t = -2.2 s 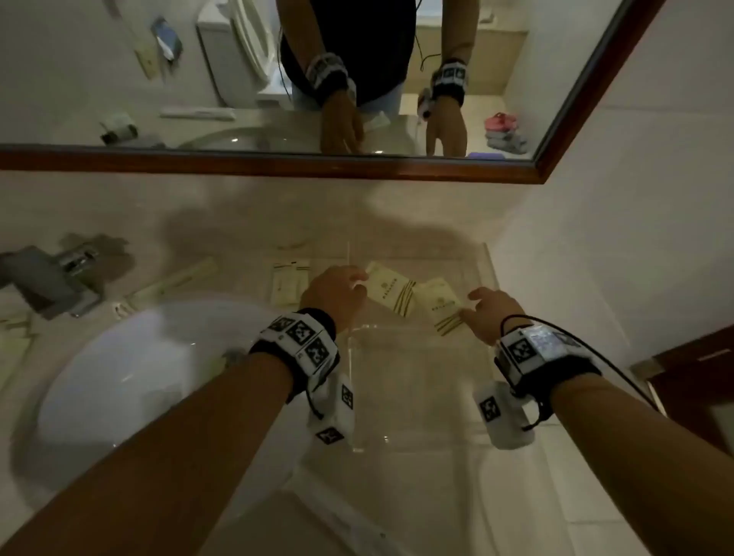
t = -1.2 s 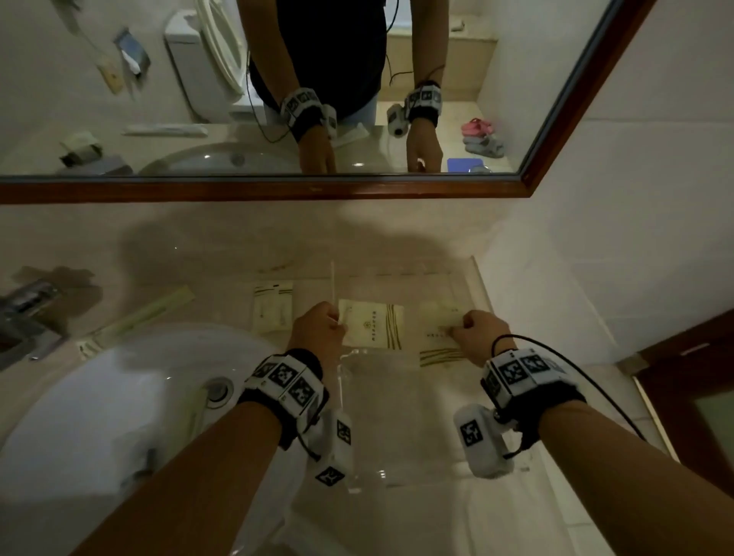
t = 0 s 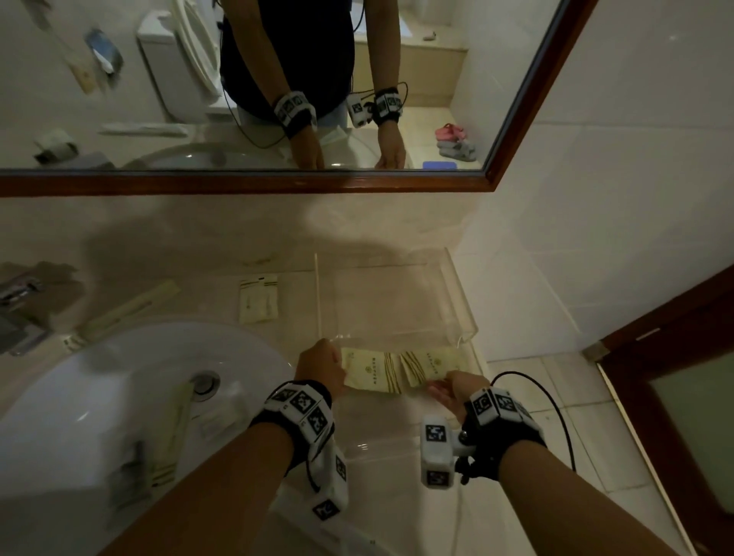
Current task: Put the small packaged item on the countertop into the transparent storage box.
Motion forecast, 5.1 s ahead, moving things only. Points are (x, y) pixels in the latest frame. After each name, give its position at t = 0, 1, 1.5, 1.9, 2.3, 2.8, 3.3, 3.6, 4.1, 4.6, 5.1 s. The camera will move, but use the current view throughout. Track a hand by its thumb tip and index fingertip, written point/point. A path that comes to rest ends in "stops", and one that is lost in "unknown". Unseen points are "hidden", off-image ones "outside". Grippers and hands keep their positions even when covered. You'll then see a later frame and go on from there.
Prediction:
cream striped sachet: (370, 371) (368, 361) (357, 378) (357, 378) (357, 378) (357, 378) (357, 378) (357, 378) hidden hidden hidden
small cream amenity packet: (258, 298) (258, 298) (258, 298) (258, 298) (255, 297) (224, 332) (256, 337) (343, 359) (376, 377) (363, 376) (359, 373)
left hand: (336, 369)/(339, 363) (372, 388)/(374, 376) (266, 379)/(268, 375) (145, 370)/(157, 374) (146, 347)/(156, 350) (173, 317)/(177, 296) (219, 342)/(216, 365) (320, 368)/(305, 371) (340, 374)/(347, 375) (339, 378)/(347, 368) (188, 441)/(192, 437)
right hand: (445, 375)/(445, 369) (430, 374)/(427, 378) (321, 343)/(318, 355) (248, 346)/(265, 315) (258, 342)/(259, 313) (224, 334)/(225, 328) (271, 326)/(270, 334) (364, 365)/(366, 353) (402, 372)/(399, 368) (388, 370)/(381, 367) (223, 385)/(231, 386)

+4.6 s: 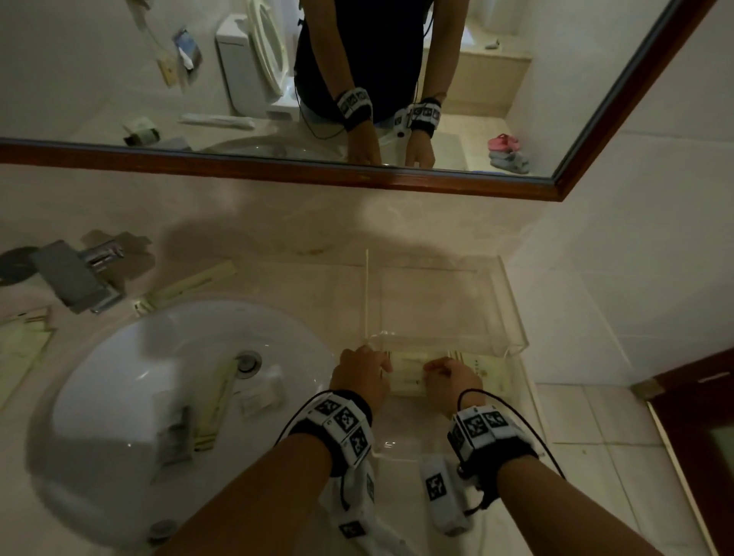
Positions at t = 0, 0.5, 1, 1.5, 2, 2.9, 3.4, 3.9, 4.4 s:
cream striped sachet: outside outside outside outside outside outside (219, 390) (428, 385) (478, 375)
left hand: (381, 373)/(389, 365) (236, 412)/(239, 410) (49, 434)/(45, 442) outside outside outside (186, 400)/(180, 393) (397, 384)/(393, 375) (443, 377)/(453, 369)
right hand: (430, 373)/(423, 369) (276, 363)/(281, 365) (112, 393)/(125, 395) outside outside outside (266, 378)/(257, 393) (458, 391)/(457, 388) (503, 393)/(496, 372)

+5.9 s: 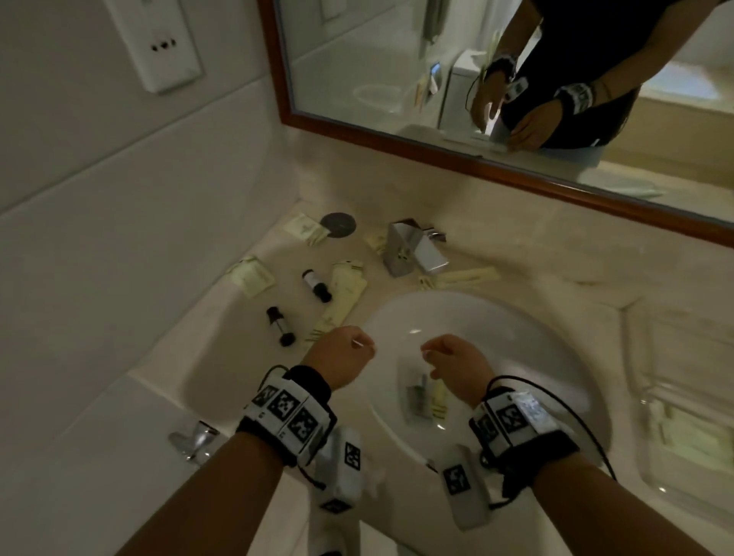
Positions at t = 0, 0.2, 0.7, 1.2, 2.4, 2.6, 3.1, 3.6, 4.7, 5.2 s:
small cream amenity packet: (251, 275) (251, 275) (251, 275) (253, 276) (273, 275) (273, 269) (282, 263) (451, 353) (679, 435) (691, 436)
small cream amenity packet: (347, 275) (347, 275) (347, 275) (346, 274) (341, 266) (339, 250) (348, 253) (551, 370) outside outside
left hand: (376, 345)/(375, 345) (330, 332)/(331, 334) (253, 299)/(253, 310) (248, 274)/(236, 276) (273, 276)/(261, 282) (266, 272)/(262, 281) (270, 259)/(272, 265) (442, 353)/(446, 345) (691, 425)/(678, 404) (697, 423)/(693, 402)
right hand: (425, 355)/(421, 354) (390, 346)/(386, 346) (345, 305)/(348, 310) (346, 276)/(364, 269) (335, 263)/(354, 260) (339, 252)/(348, 252) (352, 255)/(355, 253) (552, 373)/(544, 362) outside outside

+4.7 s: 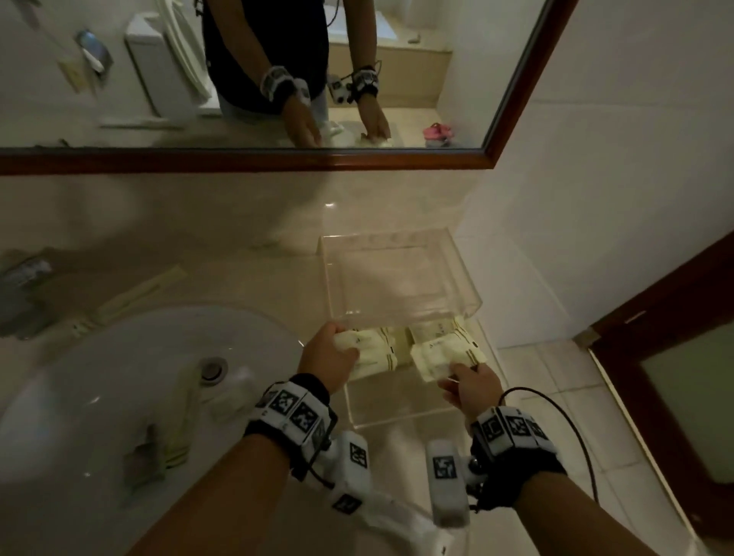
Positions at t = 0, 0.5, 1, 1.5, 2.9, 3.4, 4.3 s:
small cream amenity packet: (367, 352) (377, 347) (381, 348) (383, 346) (385, 336) stops
small cream amenity packet: (446, 354) (440, 337) (441, 336) (437, 336) (442, 329) stops
left hand: (356, 346)/(349, 329) (368, 338)/(357, 322) (369, 347)/(361, 334) (381, 363)/(381, 343) outside outside outside
right hand: (452, 364)/(451, 365) (450, 345)/(449, 347) (447, 348)/(453, 355) (436, 350)/(430, 328) (49, 461)/(49, 467) outside outside

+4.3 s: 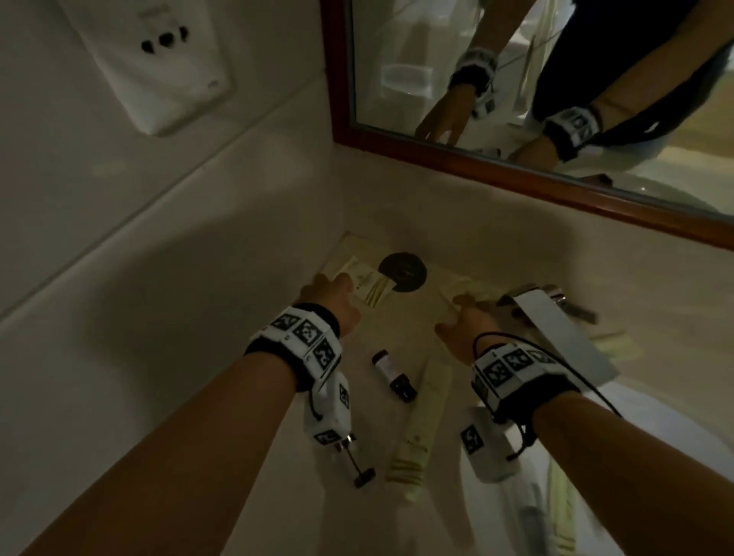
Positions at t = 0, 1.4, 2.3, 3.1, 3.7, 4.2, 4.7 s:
cream striped sachet: (365, 282) (382, 300) outside outside outside outside outside
cream striped sachet: (463, 292) (434, 322) outside outside outside outside outside
left hand: (357, 312)/(346, 288) (367, 291)/(362, 290) outside outside outside outside outside
right hand: (436, 323)/(460, 296) (453, 330)/(440, 325) outside outside outside outside outside

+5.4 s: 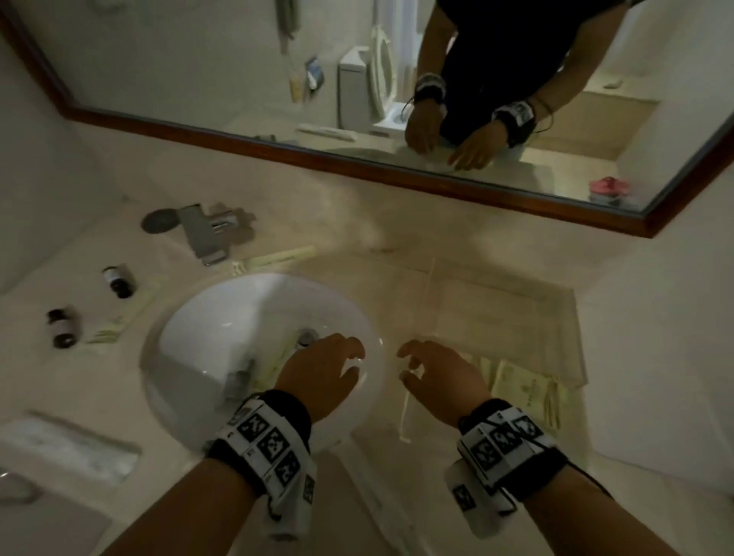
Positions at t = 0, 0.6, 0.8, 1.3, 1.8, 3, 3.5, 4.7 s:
long cream striped packet: (124, 314) (124, 314) (124, 314) (124, 314) (130, 306) (235, 332) (425, 386) (483, 419)
left hand: (358, 361)/(364, 349) (211, 366)/(223, 358) (139, 365)/(148, 358) (82, 341)/(91, 329) (106, 334)/(116, 328) (204, 322)/(210, 334) (382, 373)/(378, 385) (437, 411)/(449, 411)
right hand: (399, 368)/(392, 350) (262, 361)/(265, 350) (201, 366)/(203, 355) (144, 337)/(153, 328) (167, 307)/(154, 282) (270, 330)/(270, 329) (460, 423)/(457, 410) (519, 441)/(512, 434)

